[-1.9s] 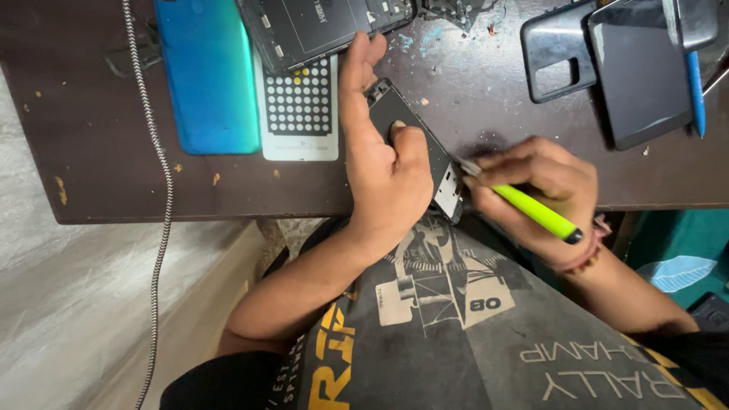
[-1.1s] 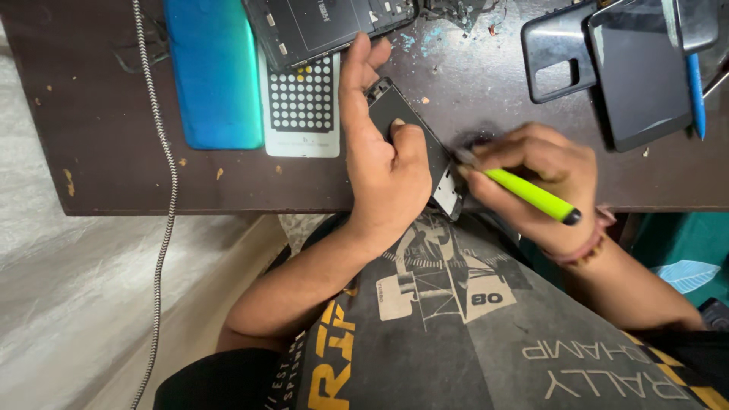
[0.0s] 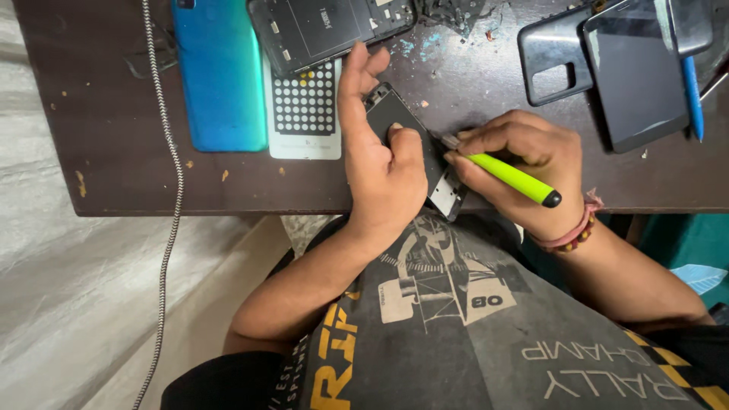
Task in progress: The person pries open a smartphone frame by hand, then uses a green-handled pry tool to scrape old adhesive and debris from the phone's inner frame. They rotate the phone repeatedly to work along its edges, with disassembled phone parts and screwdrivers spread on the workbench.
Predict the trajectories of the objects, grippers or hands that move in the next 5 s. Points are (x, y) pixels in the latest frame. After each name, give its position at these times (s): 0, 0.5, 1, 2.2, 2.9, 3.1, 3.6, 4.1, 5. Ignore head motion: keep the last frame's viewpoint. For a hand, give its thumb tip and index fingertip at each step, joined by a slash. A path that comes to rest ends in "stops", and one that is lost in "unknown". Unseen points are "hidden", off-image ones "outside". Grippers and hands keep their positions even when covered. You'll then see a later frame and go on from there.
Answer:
green-handled pry tool: (499, 170) (476, 153) (482, 162) (474, 139) (485, 148) (499, 165) (540, 236) (516, 236) (529, 246)
left hand: (398, 131)/(360, 59) (396, 133)/(362, 60) (406, 146)/(378, 73) (407, 143)/(352, 68) stops
right hand: (456, 163)/(464, 146) (439, 145)/(448, 131) (447, 153)/(452, 136) (437, 129)/(440, 114) (444, 141)/(451, 125) (460, 161)/(464, 145) (503, 229)/(507, 215) (486, 223)/(487, 214) (494, 234)/(492, 225)

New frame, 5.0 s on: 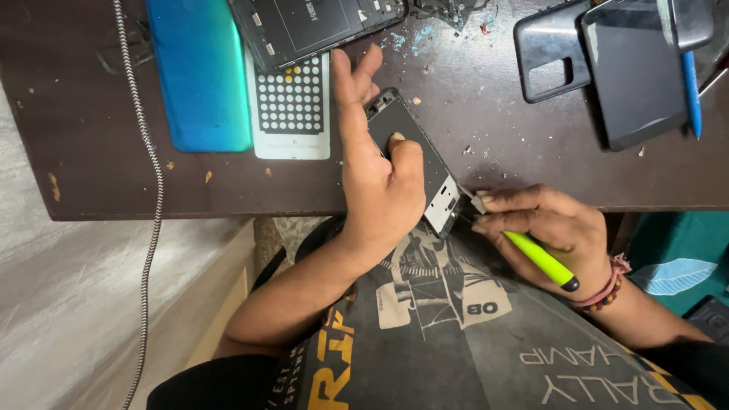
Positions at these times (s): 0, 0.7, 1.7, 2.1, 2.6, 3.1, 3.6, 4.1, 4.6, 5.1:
green-handled pry tool: (523, 243) (517, 234) (515, 221) (511, 213) (485, 187) (487, 178) (476, 167) (505, 146) (518, 140) (521, 147)
left hand: (396, 140)/(336, 63) (397, 139)/(336, 62) (397, 141)/(337, 63) (398, 139)/(337, 62) (391, 136)/(330, 60) (393, 137)/(332, 61) (395, 134)/(332, 59) (402, 136)/(341, 56) (404, 134)/(350, 52) (407, 136)/(360, 55)
right hand: (488, 231)/(486, 222) (483, 223)/(480, 211) (481, 212)/(485, 198) (476, 199)/(480, 187) (453, 173)/(455, 160) (457, 170)/(458, 154) (448, 160)/(449, 141) (462, 145)/(468, 129) (475, 138)/(478, 127) (475, 147)/(480, 137)

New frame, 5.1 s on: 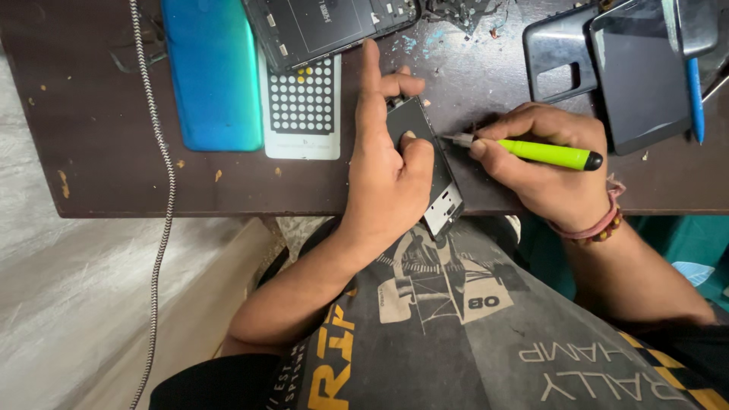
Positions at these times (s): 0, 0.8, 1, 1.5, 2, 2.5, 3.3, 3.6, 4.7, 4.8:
green-handled pry tool: (525, 150) (500, 122) (514, 129) (511, 132) (511, 120) (507, 117) (525, 172) (523, 199) (491, 155) (489, 146)
right hand: (479, 150)/(484, 140) (458, 123)/(467, 114) (469, 132)/(473, 119) (468, 132)/(475, 119) (470, 113)/(474, 108) (463, 110)/(470, 101) (480, 172)/(487, 163) (482, 190)/(489, 182) (451, 147)/(464, 135) (449, 139)/(460, 125)

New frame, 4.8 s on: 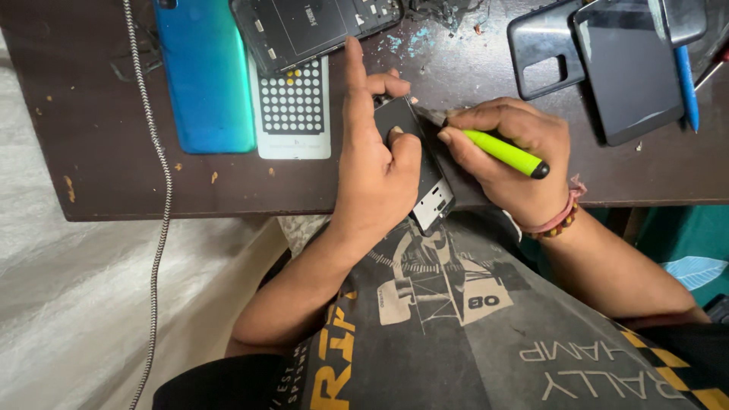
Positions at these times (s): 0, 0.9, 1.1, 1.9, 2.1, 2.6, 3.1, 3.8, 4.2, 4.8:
black and silver phone inner frame: (411, 164) (411, 153) (411, 158) (411, 158) (412, 157) (411, 155) (403, 165) (404, 162) (402, 159) (371, 147)
green-handled pry tool: (485, 142) (522, 137) (510, 174) (462, 139) (471, 178) (482, 216) hidden hidden hidden (503, 245)
left hand: (400, 137)/(348, 53) (401, 130)/(348, 38) (404, 127)/(359, 38) (406, 128)/(368, 35) (408, 128)/(368, 35) (407, 121)/(369, 30) (395, 135)/(359, 45) (396, 133)/(361, 42) (387, 128)/(355, 38) (356, 156)/(284, 127)
right hand: (445, 136)/(455, 122) (486, 115)/(487, 109) (478, 153)/(456, 130) (467, 135)/(436, 122) (480, 162)/(439, 154) (486, 205)/(440, 198) (448, 217)/(437, 197) (415, 127)/(412, 104) (403, 118)/(401, 92) (482, 250)/(470, 234)

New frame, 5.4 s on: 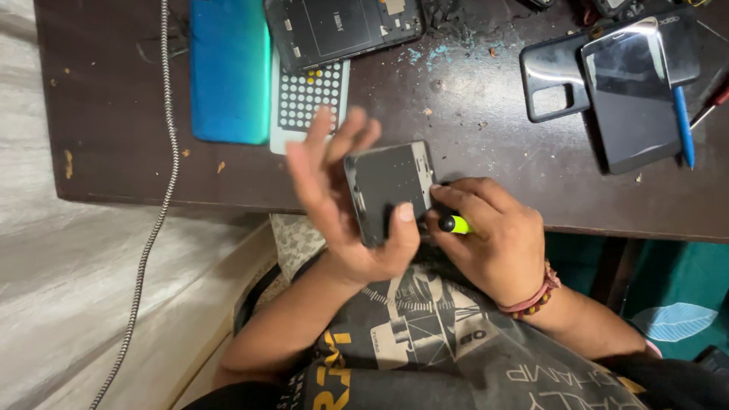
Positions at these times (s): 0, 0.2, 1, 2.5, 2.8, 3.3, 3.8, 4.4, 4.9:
black and silver phone inner frame: (391, 191) (387, 193) (368, 196) (406, 181) (406, 179) (405, 183) stops
green-handled pry tool: (460, 224) (467, 226) (516, 228) (520, 250) (536, 253) (541, 256) (533, 260) (533, 258) (527, 255)
left hand: (405, 203)/(290, 142) (418, 205)/(306, 128) (423, 230)/(307, 137) (440, 232)/(417, 147) (446, 221)/(445, 158) (436, 206)/(456, 170) (438, 210)/(457, 177) stops
right hand: (431, 218)/(436, 187) (439, 220)/(444, 191) (487, 221)/(509, 214) (479, 225)/(500, 225) (492, 223)/(516, 225) (493, 223)/(518, 228) (486, 228)/(509, 232) (487, 226)/(513, 233) (482, 224)/(504, 228)

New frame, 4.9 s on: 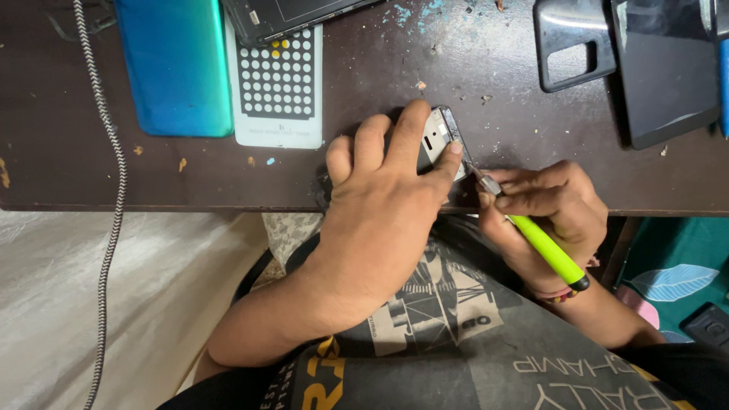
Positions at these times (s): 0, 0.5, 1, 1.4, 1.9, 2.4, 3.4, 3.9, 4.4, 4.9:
green-handled pry tool: (530, 229) (533, 229) (533, 229) (525, 223) (536, 230) (545, 227) (531, 219) (530, 219) (534, 222) (530, 216)

